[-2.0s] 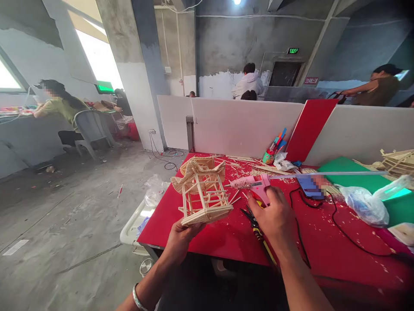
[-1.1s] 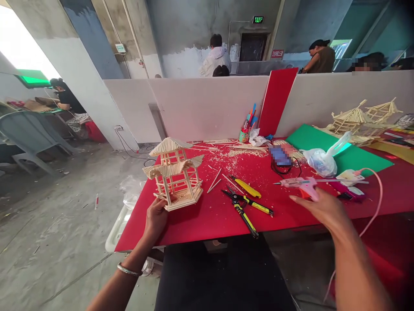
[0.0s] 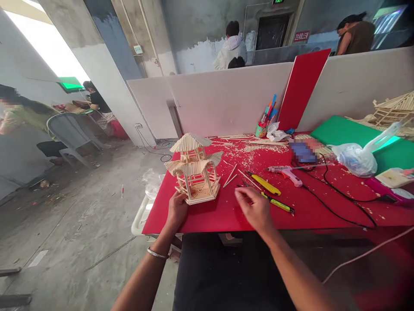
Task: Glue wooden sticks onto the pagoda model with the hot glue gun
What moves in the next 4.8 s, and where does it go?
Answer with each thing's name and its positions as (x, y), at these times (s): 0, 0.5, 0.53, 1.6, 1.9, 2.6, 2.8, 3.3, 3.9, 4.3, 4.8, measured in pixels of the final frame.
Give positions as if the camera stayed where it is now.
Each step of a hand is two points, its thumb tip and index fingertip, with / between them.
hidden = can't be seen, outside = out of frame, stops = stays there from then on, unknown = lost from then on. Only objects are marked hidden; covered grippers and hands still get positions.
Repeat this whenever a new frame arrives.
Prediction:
left hand: (191, 197)/(195, 194) (191, 196)/(196, 196) (191, 196)/(196, 196) (193, 199)/(199, 196) (194, 200)/(200, 196) (183, 204)/(191, 198) (178, 200)/(184, 195) (181, 199)/(188, 195) stops
right hand: (240, 192)/(237, 190) (214, 203)/(219, 202) (214, 203)/(218, 201) (216, 204)/(219, 195) (218, 203)/(220, 194) (217, 200)/(218, 192) (216, 200)/(218, 192) (217, 201)/(217, 192) (216, 201)/(217, 193) stops

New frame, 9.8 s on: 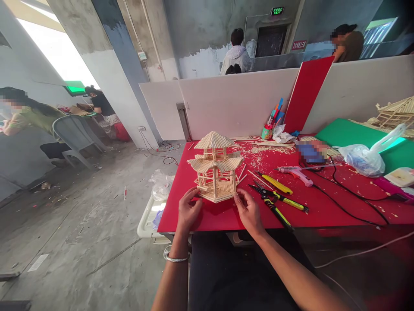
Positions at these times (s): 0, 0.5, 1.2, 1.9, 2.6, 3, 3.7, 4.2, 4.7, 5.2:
left hand: (200, 199)/(202, 191) (204, 197)/(204, 189) (207, 199)/(204, 190) (208, 200)/(206, 192) (204, 196)/(203, 191) (203, 194)/(203, 190) (204, 192)/(204, 187) stops
right hand: (235, 196)/(234, 192) (237, 194)/(236, 190) (237, 193)/(236, 190) (237, 194)/(236, 191) (234, 196)/(234, 193) (229, 199)/(230, 196) (227, 197)/(227, 194) (231, 198)/(228, 190) (225, 198)/(223, 186) (221, 197)/(221, 185)

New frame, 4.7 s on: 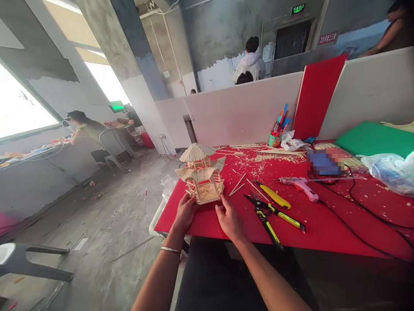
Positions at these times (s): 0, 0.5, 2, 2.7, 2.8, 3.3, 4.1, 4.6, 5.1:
short wooden stick: (237, 189) (237, 189) (237, 189) (237, 192) (237, 192) (237, 194) (217, 203) (187, 140) (188, 138)
left hand: (198, 195)/(197, 190) (198, 197)/(196, 192) (203, 207)/(201, 205) (232, 198)/(232, 193) (233, 194)/(232, 187) (233, 193)/(232, 202) (217, 197)/(218, 198) (188, 137)/(189, 137) (190, 137)/(192, 136)
right hand: (218, 206)/(219, 194) (216, 204)/(218, 193) (231, 197)/(230, 196) (231, 192)/(230, 186) (231, 190)/(231, 186) (242, 192)/(244, 195) (268, 225)/(274, 209) (217, 160)/(213, 156) (188, 137)/(189, 136)

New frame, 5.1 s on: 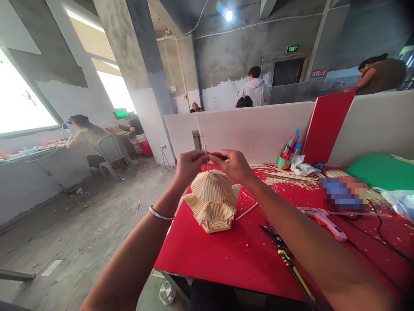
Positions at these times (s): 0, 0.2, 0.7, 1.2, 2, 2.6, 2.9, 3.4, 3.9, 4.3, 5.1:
short wooden stick: (207, 158) (207, 160) (204, 183) (204, 231) (234, 233) (233, 237) (233, 239) (234, 238) (237, 246) (210, 224) (209, 160)
yellow and black pliers: (281, 248) (281, 248) (281, 248) (281, 248) (288, 282) (283, 280) (283, 282) (283, 282) (278, 244) (272, 239) (268, 234)
left hand: (210, 157)/(212, 157) (209, 157)/(210, 157) (207, 174)/(204, 181) (206, 235)/(201, 228) (232, 235)/(229, 232) (234, 238)/(229, 236) (235, 241)/(230, 237) (234, 238)/(230, 237) (235, 243)/(229, 244) (214, 220)/(209, 224) (212, 157)/(214, 154)
right hand: (209, 158)/(208, 156) (216, 161)/(215, 156) (270, 224)/(263, 219) (293, 271)/(301, 245) outside/(264, 283) (278, 299)/(254, 258) (267, 286)/(259, 274) (265, 283)/(261, 275) (273, 252)/(281, 231) (271, 246)/(276, 226) (269, 249)/(272, 230)

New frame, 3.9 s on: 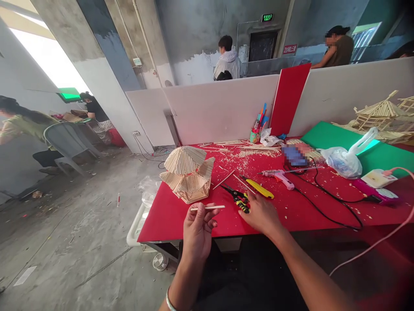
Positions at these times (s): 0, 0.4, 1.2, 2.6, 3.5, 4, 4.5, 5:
pink hot glue gun: (280, 176) (280, 176) (280, 176) (278, 170) (198, 132) (196, 131) (194, 129) (188, 127)
short wooden stick: (208, 208) (181, 194) (177, 136) (172, 134) (170, 139) (170, 141) (170, 142) (172, 145)
yellow and black pliers: (241, 200) (238, 199) (234, 195) stops
left hand: (205, 206)/(202, 209) (183, 189)/(180, 195) (179, 133)/(181, 130) (174, 129)/(174, 133) (170, 133)/(170, 137) (170, 133)/(171, 136) (171, 134)/(169, 140) (170, 132)/(168, 141)
right hand: (241, 210)/(248, 193) (240, 206)/(245, 190) (240, 209)/(242, 195) (278, 179)/(279, 181) (204, 142)/(206, 130) (204, 141)/(205, 129) (204, 140)/(199, 123) (201, 136)/(195, 123)

